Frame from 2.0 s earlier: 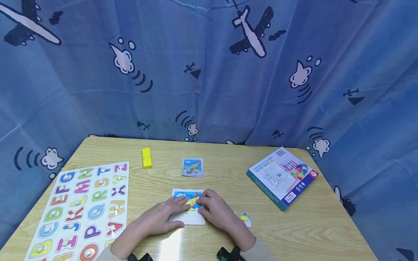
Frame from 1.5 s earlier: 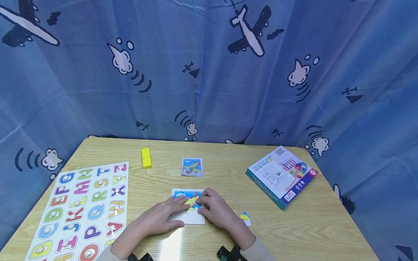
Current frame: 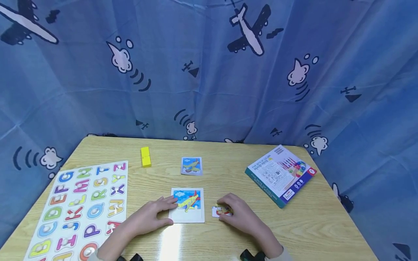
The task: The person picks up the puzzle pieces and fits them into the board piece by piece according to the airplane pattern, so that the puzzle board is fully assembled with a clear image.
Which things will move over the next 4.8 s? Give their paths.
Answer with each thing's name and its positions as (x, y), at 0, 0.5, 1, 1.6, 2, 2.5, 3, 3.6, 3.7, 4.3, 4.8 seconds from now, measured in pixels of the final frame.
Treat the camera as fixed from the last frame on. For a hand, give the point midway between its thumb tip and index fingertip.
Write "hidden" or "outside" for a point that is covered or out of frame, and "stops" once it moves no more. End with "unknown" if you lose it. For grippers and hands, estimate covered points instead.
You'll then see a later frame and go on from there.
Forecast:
white jigsaw piece with red marking: (217, 212) (217, 212) (207, 212) (180, 214) stops
right hand: (224, 209) (225, 213) (215, 212) (189, 213) (186, 213) (185, 213) (185, 215) (194, 208) (200, 206) (230, 207) (235, 211)

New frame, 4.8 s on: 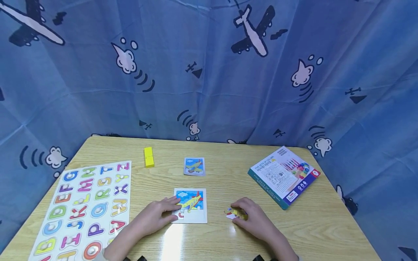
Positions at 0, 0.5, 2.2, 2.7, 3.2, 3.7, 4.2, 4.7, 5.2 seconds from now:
multicolored jigsaw piece with airplane wheels: (233, 213) (232, 213) (207, 212) (191, 213) stops
right hand: (238, 212) (239, 213) (216, 210) (200, 212) (197, 213) (197, 213) (197, 215) (197, 214) (203, 210)

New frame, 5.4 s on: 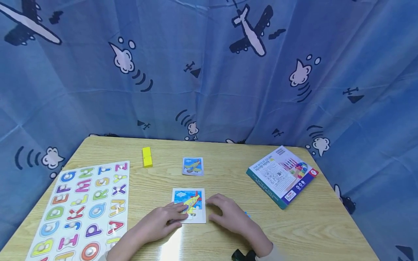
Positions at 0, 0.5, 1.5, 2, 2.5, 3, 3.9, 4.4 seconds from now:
jigsaw piece with yellow wing tip and blue tab: (247, 215) (247, 215) (246, 218) (244, 217) (229, 215) (207, 213) (198, 214) (197, 213)
right hand: (214, 208) (242, 209) (253, 220) (251, 218) (237, 216) (216, 214) (205, 213) (206, 216)

